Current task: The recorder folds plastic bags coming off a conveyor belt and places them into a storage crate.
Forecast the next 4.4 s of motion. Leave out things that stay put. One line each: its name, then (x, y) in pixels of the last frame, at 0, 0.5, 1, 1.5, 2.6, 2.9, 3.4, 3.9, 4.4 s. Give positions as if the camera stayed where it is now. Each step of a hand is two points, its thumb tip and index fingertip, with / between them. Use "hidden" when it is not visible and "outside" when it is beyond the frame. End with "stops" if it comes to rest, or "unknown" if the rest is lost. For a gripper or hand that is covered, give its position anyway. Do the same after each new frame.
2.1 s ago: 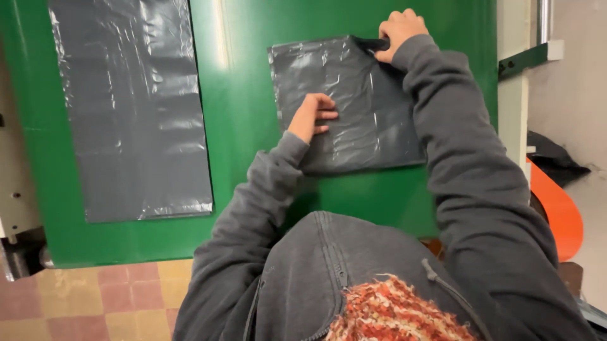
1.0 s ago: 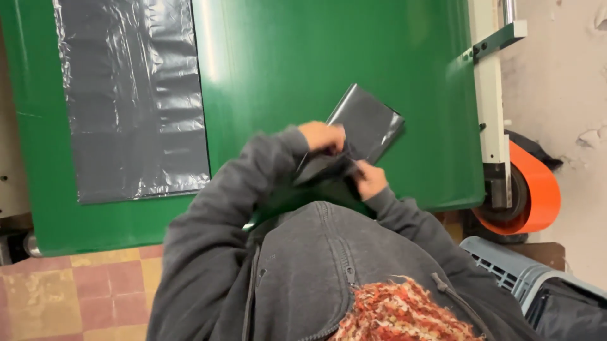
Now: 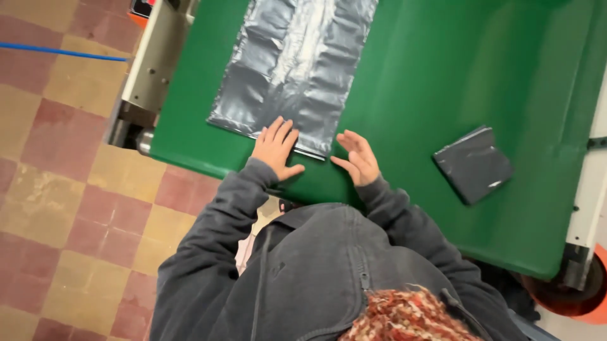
dark gray plastic bag: (473, 166) (473, 166) (473, 166) (473, 166) (473, 166) (473, 166) (473, 166) (476, 166) (453, 186)
dark gray plastic bag: (294, 62) (322, 60) (347, 112) (340, 117) (340, 110) (342, 137) (336, 126) (440, 153) (398, 168)
left hand: (305, 167)/(298, 131) (310, 142)/(311, 130) (309, 67)/(306, 61) (321, 29)/(311, 17) (305, 122)/(304, 117) (333, 122)/(331, 130) (342, 113)/(335, 101) (468, 142)/(456, 133) (452, 167)/(453, 158)
right hand: (354, 154)/(351, 133) (331, 144)/(336, 126) (407, 108)/(413, 104) (387, 52)/(397, 35) (363, 129)/(360, 112) (340, 164)/(337, 162) (357, 144)/(356, 145) (507, 164)/(530, 163) (478, 180)/(511, 156)

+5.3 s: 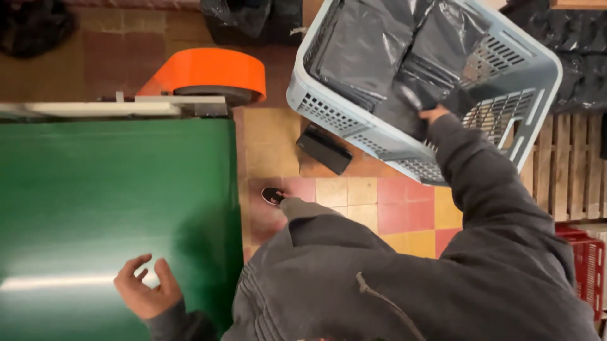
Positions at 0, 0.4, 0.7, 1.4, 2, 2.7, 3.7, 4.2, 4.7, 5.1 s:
dark gray plastic bag: (406, 107) (384, 87) hidden hidden hidden hidden hidden hidden hidden hidden
dark gray plastic bag: (406, 104) (382, 85) hidden hidden hidden hidden hidden hidden hidden hidden
dark gray plastic bag: hidden hidden outside (65, 231) (69, 280) (87, 183) (107, 193) (134, 177) (153, 126) (119, 106)
left hand: (160, 261)/(144, 260) (160, 277)/(144, 281) (181, 245)/(158, 250) (209, 255)/(170, 264) (180, 324)/(169, 323) (30, 253)/(33, 258) (72, 298)/(68, 277) (157, 242)/(154, 236) (110, 204)/(106, 212) (161, 324)/outside
right hand: (422, 112)/(425, 108) (386, 89)/(394, 93) (301, 61)/(308, 53) (166, 146)/(153, 110) (159, 156)/(169, 152) outside (104, 180)/(90, 191) (171, 230)/(147, 246) (154, 158)/(145, 157) (158, 281)/(140, 276)

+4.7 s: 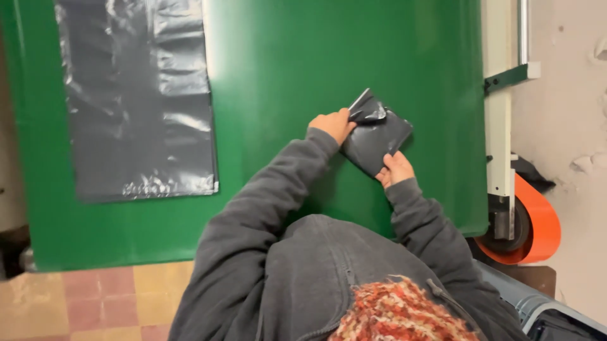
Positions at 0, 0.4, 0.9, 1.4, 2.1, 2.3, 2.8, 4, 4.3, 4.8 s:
dark gray plastic bag: (377, 135) (389, 112) (389, 112) (389, 112) (389, 112) (389, 112) (389, 112) (389, 112) (389, 112) (337, 108)
dark gray plastic bag: (138, 90) (138, 90) (143, 81) (144, 91) (203, 58) (200, 53) (173, 47) (230, 116) (222, 108) (328, 99)
left hand: (355, 124)/(343, 117) (249, 170)/(221, 145) (194, 177)/(187, 167) (105, 186)/(106, 179) (137, 3)/(128, 2) outside outside/(144, 20) (199, 98)/(195, 109) (193, 95)/(179, 92) (301, 86)/(294, 78)
right hand: (387, 154)/(382, 145) (310, 172)/(311, 155) (204, 179)/(197, 154) (229, 177)/(226, 170) outside (218, 6)/outside (191, 26)/(183, 17) (245, 131)/(244, 133) (236, 127)/(234, 126) (338, 97)/(363, 92)

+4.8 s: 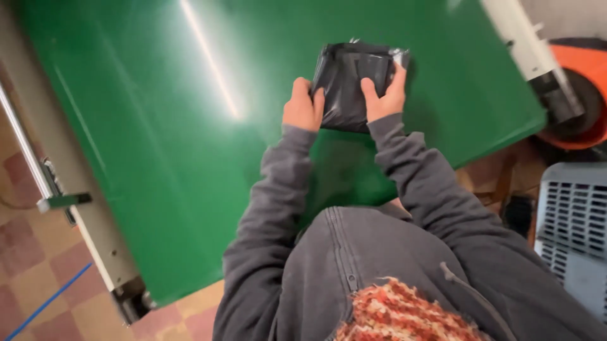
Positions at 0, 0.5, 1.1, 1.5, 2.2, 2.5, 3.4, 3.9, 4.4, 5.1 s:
dark gray plastic bag: (364, 83) (369, 82) (394, 123) outside (491, 263) (499, 258) hidden hidden hidden hidden
dark gray plastic bag: (353, 87) (376, 72) (420, 117) outside (500, 265) (501, 256) hidden hidden hidden hidden
dark gray plastic bag: hidden hidden hidden hidden (420, 178) (420, 178) (420, 178) (266, 47) (244, 44) (231, 103)
left hand: (321, 90)/(310, 85) (364, 65)/(345, 61) (397, 125)/(404, 107) (356, 218)/(354, 208) (333, 253)/(333, 251) (334, 257)/(332, 256) (326, 154)/(314, 135) (318, 152)/(308, 130) (317, 143)/(292, 118) (223, 99)/(221, 94)
right hand: (363, 81)/(386, 62) (394, 64)/(414, 41) (428, 120)/(432, 80) outside (504, 284)/(502, 276) (499, 290)/(495, 293) (596, 229)/(598, 222) (389, 76)/(413, 55) (366, 56)/(384, 40) (336, 51)/(325, 41)

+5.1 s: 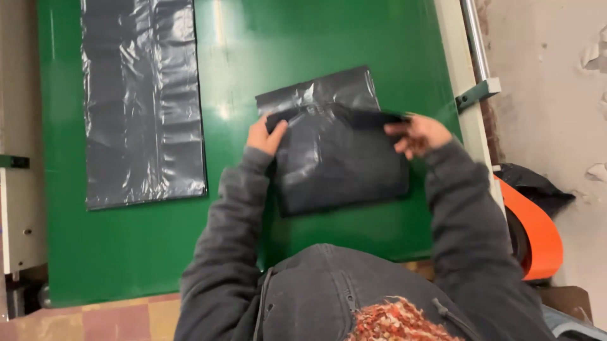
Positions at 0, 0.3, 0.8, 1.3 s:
dark gray plastic bag: (337, 147) (331, 108) (322, 92) (325, 155)
left hand: (285, 126)/(282, 120) (274, 91)/(266, 88) (305, 114)/(314, 117) (287, 166)/(273, 148)
right hand: (409, 130)/(396, 116) (363, 66)/(367, 51) (346, 81)/(345, 72) (373, 170)/(369, 165)

